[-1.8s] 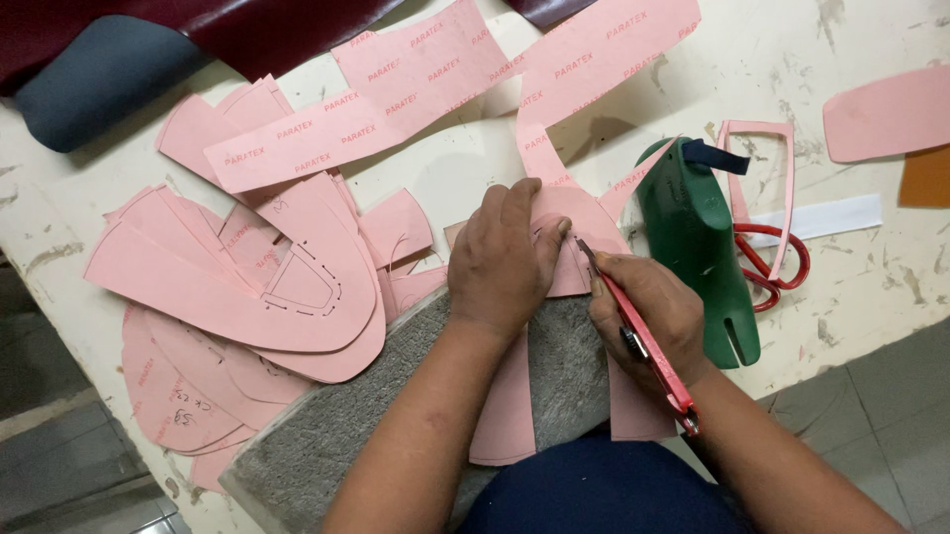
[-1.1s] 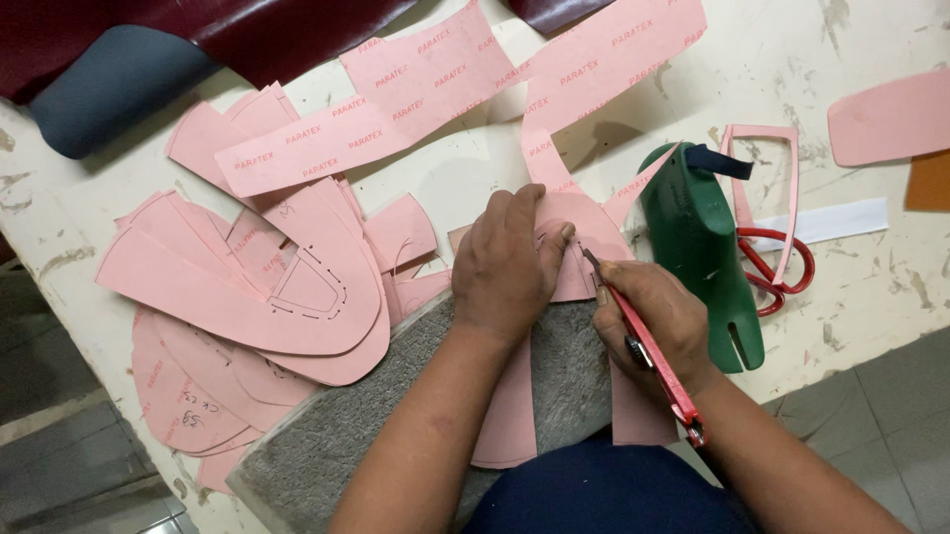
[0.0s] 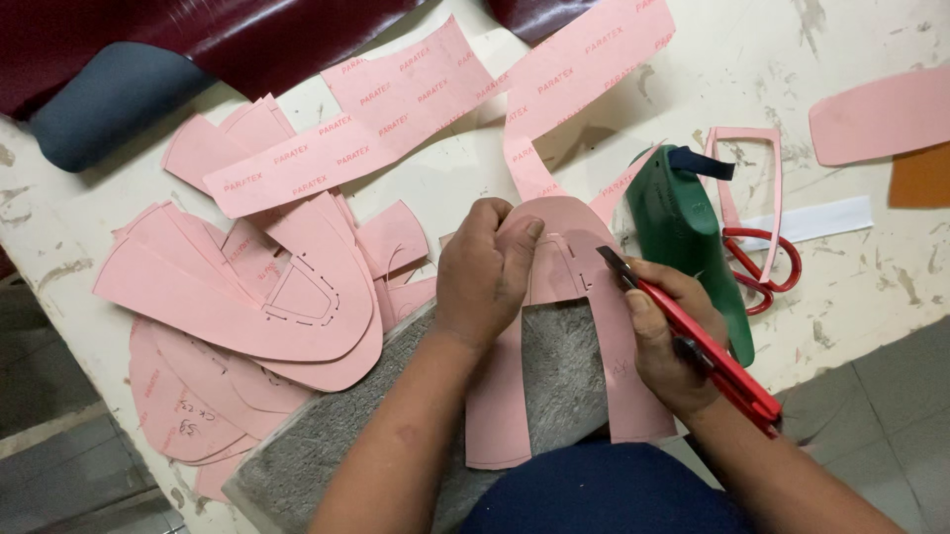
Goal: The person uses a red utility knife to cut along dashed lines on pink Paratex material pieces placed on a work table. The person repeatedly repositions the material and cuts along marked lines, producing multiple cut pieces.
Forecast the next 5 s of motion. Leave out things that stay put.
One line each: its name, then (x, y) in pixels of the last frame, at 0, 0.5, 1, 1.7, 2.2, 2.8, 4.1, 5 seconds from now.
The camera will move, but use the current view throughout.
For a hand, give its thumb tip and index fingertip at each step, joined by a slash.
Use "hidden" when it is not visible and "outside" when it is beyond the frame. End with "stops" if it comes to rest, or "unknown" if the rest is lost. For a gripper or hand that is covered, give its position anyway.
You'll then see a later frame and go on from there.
red utility knife: (693, 338) (729, 352) (671, 325) (651, 318) (618, 334) (624, 336) (620, 349) (626, 354)
U-shaped pink pattern piece with dashed slots: (555, 276) (526, 245) (542, 250) (540, 251) (545, 253) stops
left hand: (538, 222)/(511, 215) (494, 173)/(478, 172) (541, 232)/(478, 166) (544, 232)/(490, 169) (547, 229)/(511, 178) (552, 225)/(513, 175) (546, 222)/(515, 178) (544, 221)/(514, 178)
right hand: (633, 297)/(637, 265) (655, 306)/(636, 266) (609, 283)/(611, 252) (594, 277)/(596, 253) (577, 283)/(581, 255) (584, 284)/(591, 259) (587, 293)/(591, 270) (595, 300)/(596, 278)

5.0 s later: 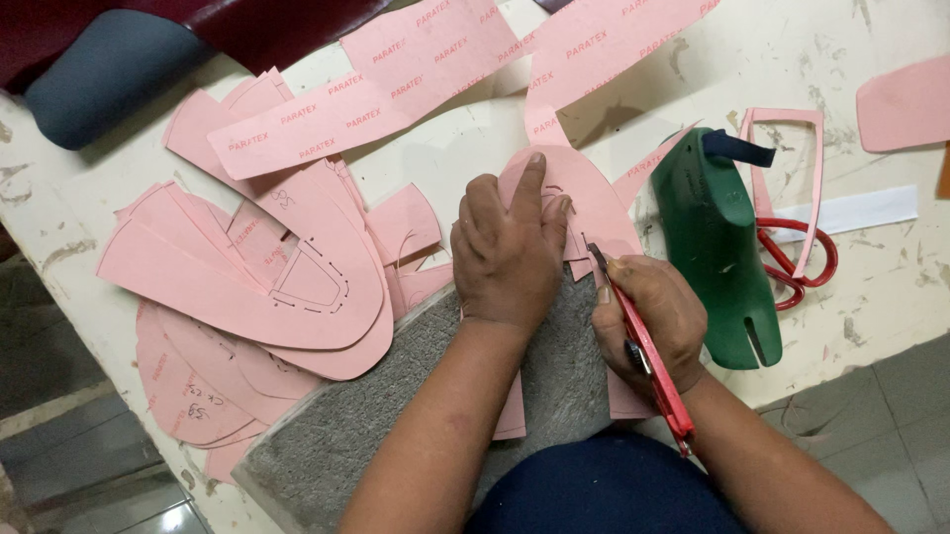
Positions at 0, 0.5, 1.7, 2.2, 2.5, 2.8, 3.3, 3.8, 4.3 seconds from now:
red utility knife: (644, 347) (674, 343) (644, 333) (642, 339) (641, 341) (641, 344) (645, 350) (650, 344) (784, 337)
U-shaped pink pattern piece with dashed slots: (566, 246) (566, 246) (568, 246) (569, 248) (569, 248) (569, 248) (568, 250) (587, 249) (554, 252)
left hand: (562, 206)/(531, 160) (563, 207)/(535, 160) (576, 207)/(533, 162) (575, 207)/(532, 163) (576, 207)/(533, 164) (575, 205)/(532, 163) (573, 207)/(533, 166) (572, 220)/(550, 231) (520, 245)/(526, 228)
right hand: (613, 290)/(616, 268) (619, 292)/(629, 266) (604, 275)/(610, 253) (607, 282)/(614, 258) (608, 286)/(615, 262) (608, 287)/(615, 266) (611, 296)/(618, 273) (602, 287)/(611, 270) (709, 285)/(703, 248)

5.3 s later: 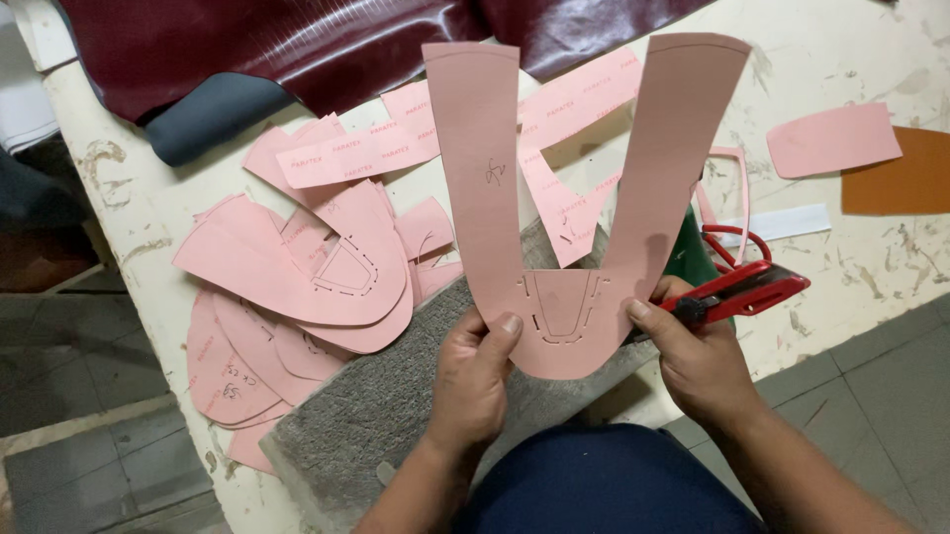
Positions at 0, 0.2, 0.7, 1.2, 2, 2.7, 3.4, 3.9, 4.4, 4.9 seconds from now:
red utility knife: (727, 297) (731, 303) (710, 317) (699, 327) (682, 325) (781, 331) (691, 303) (691, 304) (693, 304) (769, 342)
U-shaped pink pattern piece with dashed slots: (561, 292) (560, 295) (546, 283) (545, 292) (542, 292) (515, 292) (513, 294) (520, 297) (525, 298) (521, 258)
left hand: (513, 320)/(534, 306) (506, 318)/(527, 307) (501, 317)/(523, 308) (537, 341)/(551, 340) (536, 340)/(555, 331) (469, 287)/(467, 256) (449, 302)/(447, 273) (466, 316)/(451, 276) (466, 310)/(475, 288) (468, 304)/(475, 292)
right hand: (635, 302)/(628, 313) (642, 299)/(627, 286) (623, 318)/(606, 301) (617, 325)/(604, 311) (609, 326)/(598, 314) (705, 322)/(710, 296) (645, 312)/(637, 304) (647, 309)/(637, 303) (648, 305)/(637, 301) (678, 339)/(678, 307)

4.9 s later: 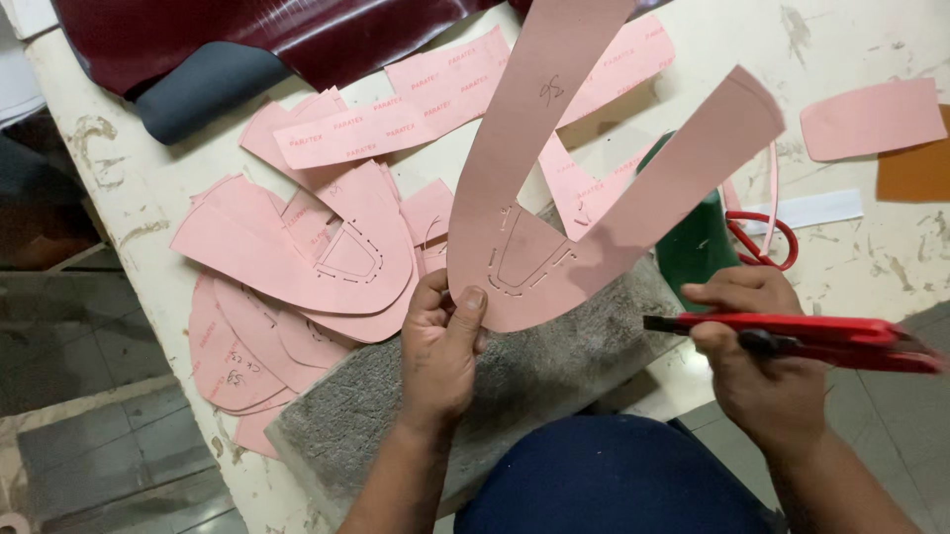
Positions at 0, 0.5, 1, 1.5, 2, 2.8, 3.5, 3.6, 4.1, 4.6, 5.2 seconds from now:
red utility knife: (794, 337) (725, 375) (745, 373) (704, 312) (738, 302) (692, 346) (705, 267) (700, 278) (688, 280) (688, 283) (669, 298)
U-shaped pink pattern piece with dashed slots: (533, 243) (537, 257) (599, 278) (604, 277) (480, 273) (513, 264) (526, 249) stops
left hand: (476, 291)/(483, 277) (480, 307)/(480, 288) (505, 314)/(481, 266) (572, 319)/(590, 263) (503, 281)/(493, 287) (531, 259)/(522, 271) (546, 244)/(523, 265) (546, 246)/(521, 266) (546, 245)/(522, 268) (548, 247)/(522, 270) (547, 248)/(526, 262)
right hand: (696, 331)/(697, 297) (654, 392)/(654, 342) (682, 390)/(670, 350) (654, 320)/(661, 307) (675, 308)/(680, 283) (611, 338)/(618, 310) (641, 242)/(636, 203) (626, 250)/(622, 221) (614, 251)/(611, 230) (615, 253)/(612, 233) (606, 258)/(605, 238)

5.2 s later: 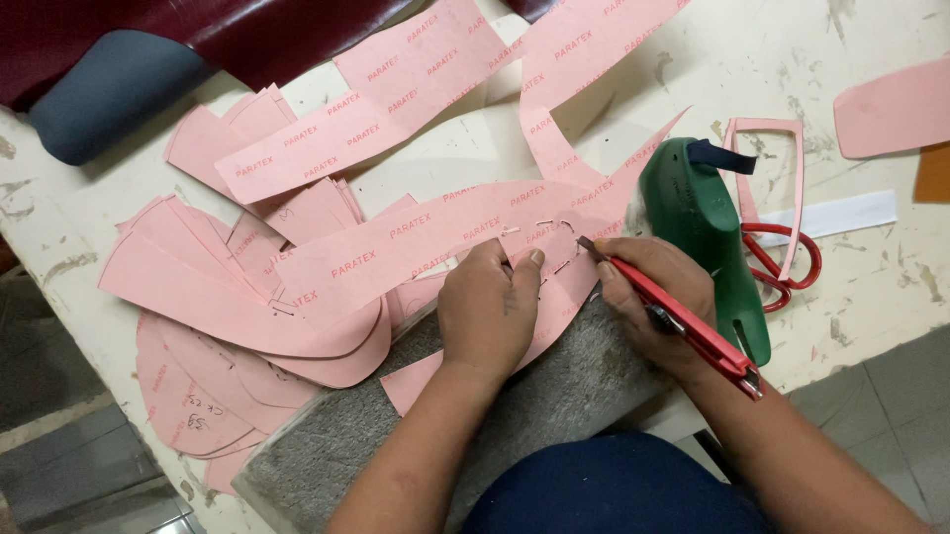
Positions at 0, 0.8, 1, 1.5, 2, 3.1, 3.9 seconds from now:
U-shaped pink pattern piece with dashed slots: (518, 258) (521, 267) (524, 268) (527, 269) (531, 277) stops
left hand: (537, 255)/(515, 269) (543, 279)/(518, 293) (544, 283)/(520, 298) (544, 283)/(524, 301) (550, 302)/(526, 321) stops

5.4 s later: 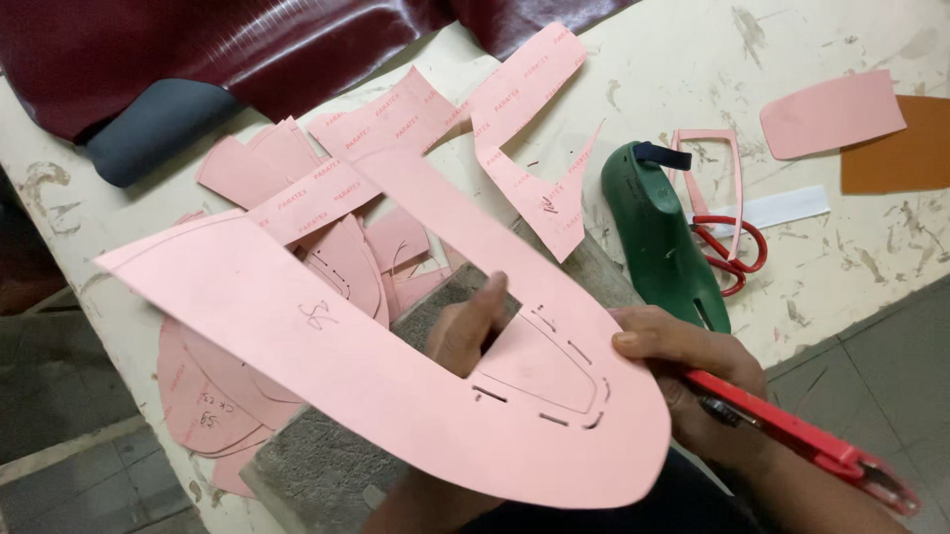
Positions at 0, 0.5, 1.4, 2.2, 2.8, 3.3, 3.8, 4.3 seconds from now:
red utility knife: (779, 427) (690, 430) (727, 310) (682, 228) (696, 253) (647, 291) (708, 303) (692, 330)
U-shaped pink pattern piece with dashed slots: (525, 359) (520, 301) (496, 282) (500, 291) (494, 300) (495, 280) (506, 277) (512, 271)
long branching pink Paratex offcut: (491, 113) (491, 113) (491, 113) (512, 117) (505, 150) (543, 162) stops
left hand: (555, 400)/(500, 297) (483, 352)/(524, 317) (516, 292)/(459, 234) (538, 322)/(481, 229) (481, 250)/(470, 230) (502, 239)/(472, 179) (526, 244)/(512, 234) (517, 256)/(485, 203)
right hand: (637, 379)/(622, 341) (614, 348)/(605, 309) (639, 297)/(619, 302) (615, 250)/(588, 249) (627, 276)/(603, 271) (604, 321)/(585, 317) (625, 286)/(603, 266) (612, 289)/(607, 260)

